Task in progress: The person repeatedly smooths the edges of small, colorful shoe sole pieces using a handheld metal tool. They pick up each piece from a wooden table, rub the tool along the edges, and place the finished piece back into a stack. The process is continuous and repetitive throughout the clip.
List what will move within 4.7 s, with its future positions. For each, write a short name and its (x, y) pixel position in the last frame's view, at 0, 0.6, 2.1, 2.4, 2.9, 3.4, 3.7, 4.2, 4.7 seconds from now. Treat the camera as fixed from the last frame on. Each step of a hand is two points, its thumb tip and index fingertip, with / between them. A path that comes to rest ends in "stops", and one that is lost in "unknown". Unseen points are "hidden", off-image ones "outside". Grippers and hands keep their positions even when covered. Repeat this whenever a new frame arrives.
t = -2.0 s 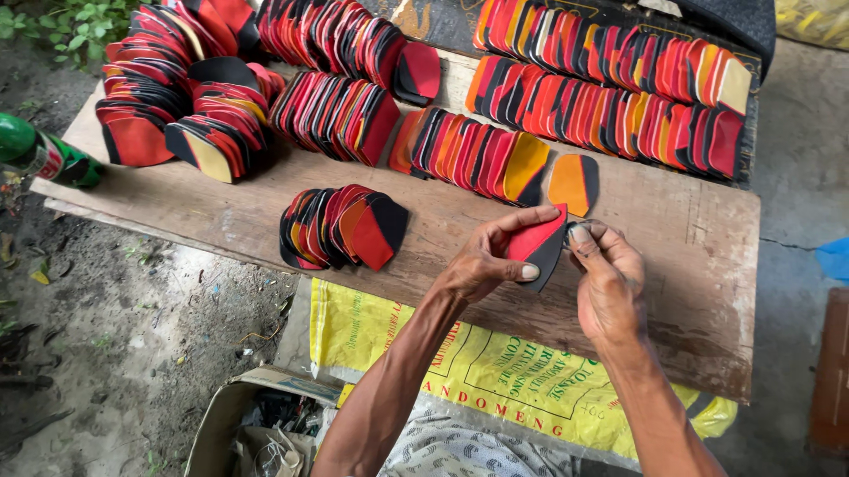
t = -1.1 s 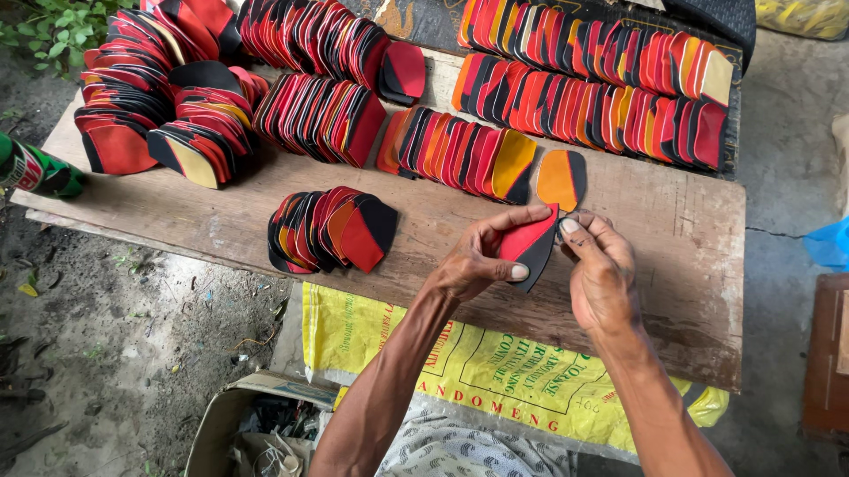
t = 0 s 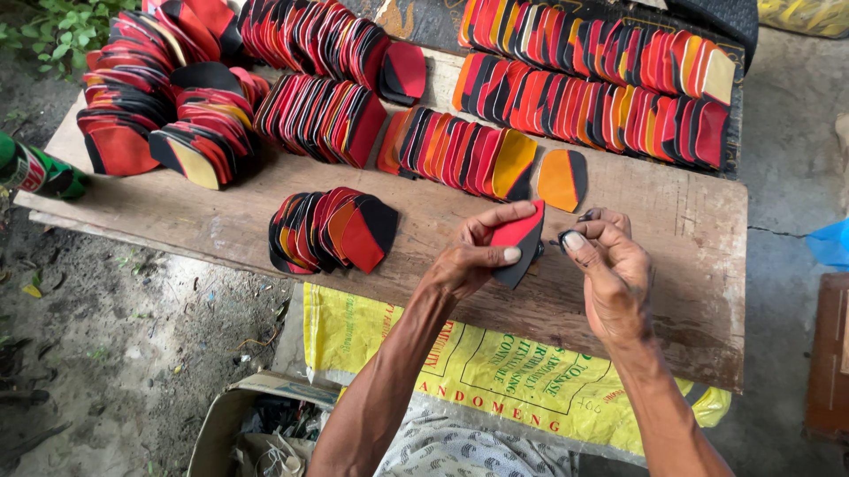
crimson and black sole piece: (519, 242) (519, 184) (567, 180) stops
bright red and black sole piece: (367, 232) (367, 232) (367, 232) (373, 238) (440, 238) (512, 225) (521, 226) (519, 222) (520, 218)
small dark edging tool: (566, 240) (549, 246) (526, 253) (524, 254) (531, 244) (539, 239) (545, 234) (537, 245) (536, 245)
left hand: (516, 255)/(531, 208) (507, 198)/(529, 158) (356, 248)/(370, 196) (360, 231)/(375, 212) (442, 221)/(445, 213) (511, 242)/(518, 190) (519, 247)/(530, 191) (517, 248)/(529, 186) (516, 245)/(528, 185)
right hand: (572, 244)/(570, 240) (553, 253)/(563, 248) (529, 258)/(527, 246) (528, 262)/(526, 251) (534, 252)/(541, 240) (548, 246)/(549, 238) (551, 243)/(552, 235) (541, 253)/(540, 248) (543, 252)/(543, 247)

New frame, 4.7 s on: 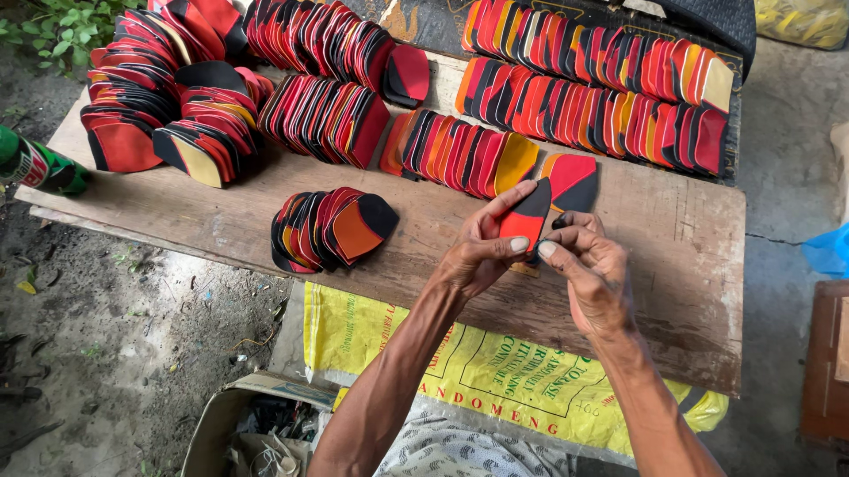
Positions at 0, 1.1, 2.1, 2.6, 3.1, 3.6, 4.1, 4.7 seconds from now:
bright red and black sole piece: (527, 217) (532, 229) (533, 244) (529, 255) (530, 254) (530, 254) (530, 250) (533, 238)
small dark edging tool: (541, 245) (552, 240) (559, 237) (570, 222) (570, 222) (570, 223) (566, 230) (550, 243)
left hand: (522, 244)/(534, 186) (527, 255)/(542, 195) (530, 258)/(544, 208) (516, 275)/(543, 228) (518, 273)/(543, 227) (520, 276)/(546, 227) (523, 270)/(545, 222) (529, 255)/(544, 204)
right hand: (548, 252)/(548, 247) (558, 246)/(559, 241) (562, 243)/(560, 239) (577, 227)/(578, 220) (579, 228)/(581, 225) (580, 228)/(580, 222) (576, 235)/(575, 227) (556, 249)/(558, 248)

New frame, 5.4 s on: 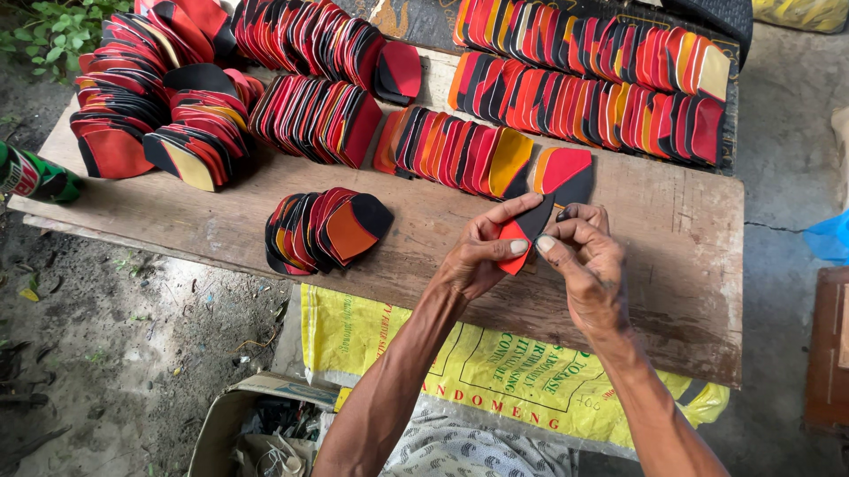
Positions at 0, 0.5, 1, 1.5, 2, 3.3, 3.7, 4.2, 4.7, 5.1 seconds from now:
bright red and black sole piece: (525, 232) (524, 247) (526, 221) (495, 192) (590, 178) (575, 177) stops
orange and black sole piece: (357, 225) (357, 225) (357, 225) (357, 225) (357, 225) (371, 220) (441, 235) (516, 234) (524, 233) (527, 224)
small dark edging tool: (541, 241) (568, 216) (554, 227) (568, 241) (566, 252) (523, 248) (530, 241) (546, 232) (552, 229) (546, 238)
left hand: (521, 250)/(538, 198) (514, 269)/(543, 220) (519, 255)/(537, 189) (496, 216)/(499, 153) (580, 174)/(596, 149) (364, 223)/(373, 192) (442, 253)/(447, 212) (515, 250)/(526, 203) (524, 250)/(534, 202) (523, 251)/(533, 195)
right hand: (543, 247)/(546, 245) (577, 218)/(577, 216) (560, 234)/(560, 230) (570, 244)/(574, 239) (570, 256)/(574, 253) (531, 253)/(525, 248) (533, 249)/(535, 238) (556, 238)/(554, 231) (557, 236)/(557, 232) (550, 246)/(549, 239)

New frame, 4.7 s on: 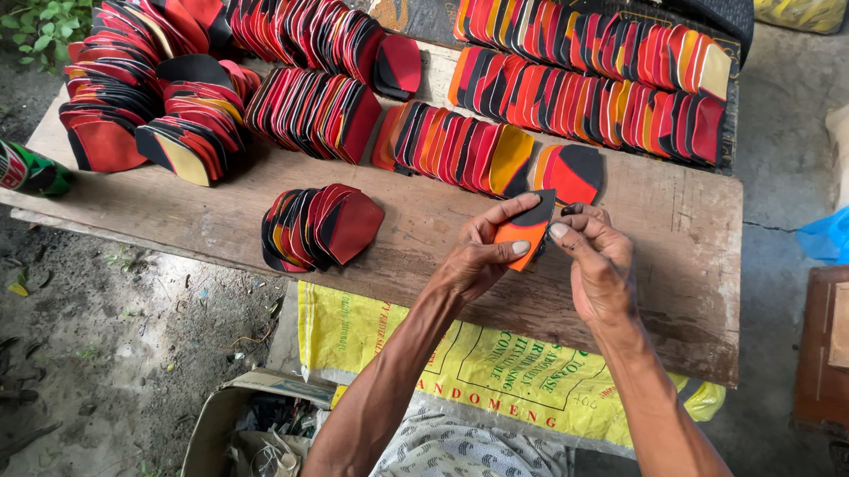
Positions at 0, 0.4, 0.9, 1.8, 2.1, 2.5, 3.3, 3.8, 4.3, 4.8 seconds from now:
small dark edging tool: (553, 227) (547, 236) (541, 244) (546, 241) (563, 227) (555, 236) (563, 221) (566, 217) (562, 218) (572, 213)
left hand: (526, 248)/(536, 199) (525, 249)/(535, 193) (528, 241)/(534, 188) (529, 240)/(538, 186) (529, 252)/(541, 206) (529, 251)/(540, 209) (525, 248)/(534, 207) (528, 251)/(540, 213) stops
right hand: (558, 234)/(559, 229) (552, 244)/(550, 237) (546, 250)/(546, 242) (550, 246)/(552, 240) (567, 232)/(567, 228) (559, 239)/(559, 236) (568, 226)/(572, 224) (571, 220)/(572, 219) (566, 222)/(566, 222) (574, 217)/(576, 216)

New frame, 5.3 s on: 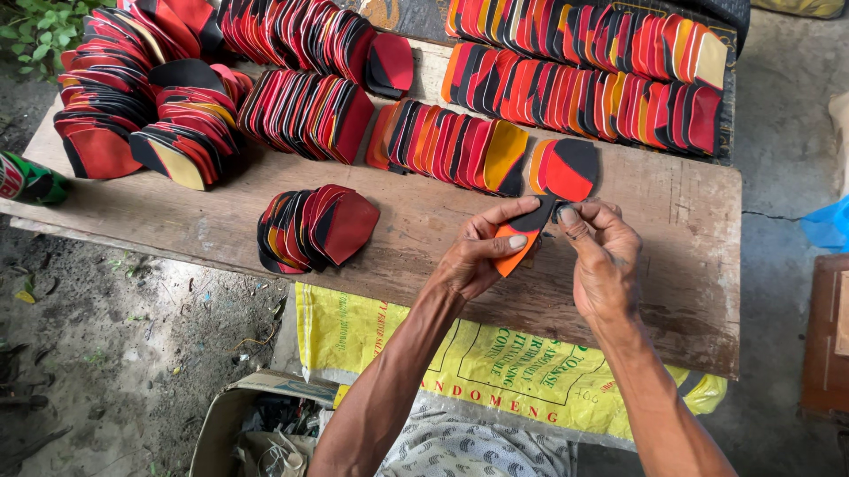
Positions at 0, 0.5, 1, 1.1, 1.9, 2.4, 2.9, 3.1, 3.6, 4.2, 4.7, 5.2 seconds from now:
orange and black sole piece: (523, 233) (525, 231) (525, 227) (525, 227) (525, 237) (505, 225) (540, 174) (590, 166) (576, 174) stops
plain red sole piece: (348, 225) (348, 225) (348, 225) (348, 225) (348, 225) (348, 225) (348, 225) (348, 225) (348, 225) (368, 223) (422, 249) (446, 254)
small dark edging tool: (561, 211) (559, 213) (556, 213) (553, 217) (568, 202) (552, 223) (531, 243) (533, 247) (544, 241) stops
left hand: (521, 244)/(533, 204) (526, 241)/(536, 200) (528, 236)/(536, 194) (529, 237)/(537, 194) (522, 251)/(537, 212) (497, 233)/(516, 197) (527, 180)/(550, 135) (581, 167)/(598, 143) (537, 149)/(542, 109) (340, 230)/(365, 198) (427, 242)/(412, 197) (453, 250)/(437, 208)
right hand: (567, 217)/(573, 212) (564, 218)/(563, 217) (559, 220)/(556, 220) (557, 222)/(557, 224) (573, 211)/(577, 213) (546, 232)/(552, 230) (534, 251)/(537, 243) (535, 252)/(539, 241) (543, 243)/(550, 236) (544, 242)/(546, 231) (549, 240)/(551, 228) (558, 241)/(564, 231)

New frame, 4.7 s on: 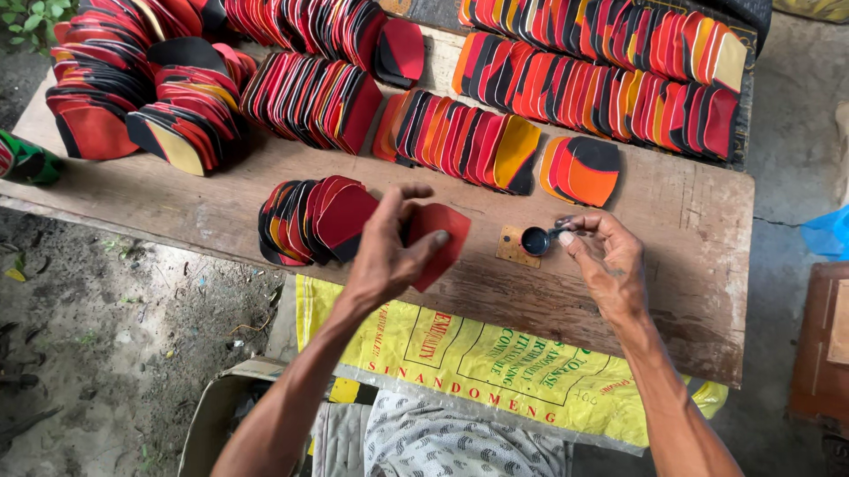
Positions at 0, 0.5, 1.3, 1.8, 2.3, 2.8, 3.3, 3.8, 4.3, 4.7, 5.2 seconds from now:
plain red sole piece: (438, 242) (462, 248) (469, 251) (470, 254) (475, 254) (516, 249) (521, 255) (513, 254) stops
small dark edging tool: (561, 233) (564, 234) (559, 236) (556, 237) (556, 237) (555, 232) (561, 229) (584, 223) (568, 228) (574, 225) (567, 235)
left hand: (444, 236)/(429, 190) (468, 244)/(454, 202) (477, 245)/(459, 206) (479, 248)/(462, 210) (482, 247)/(462, 208) (517, 255)/(523, 215) (514, 261)/(533, 223) (504, 263)/(524, 223) (507, 260)/(523, 220) (508, 257)/(521, 218) (509, 253)/(517, 219)
right hand: (565, 237)/(568, 226) (574, 238)/(581, 228) (558, 253)/(567, 238) (556, 247)/(560, 232) (557, 247)/(562, 230) (565, 239)/(579, 220) (570, 233)/(589, 216) (584, 230)/(592, 210) (577, 234)/(582, 220) (579, 233)/(588, 219) (572, 240)/(581, 222)

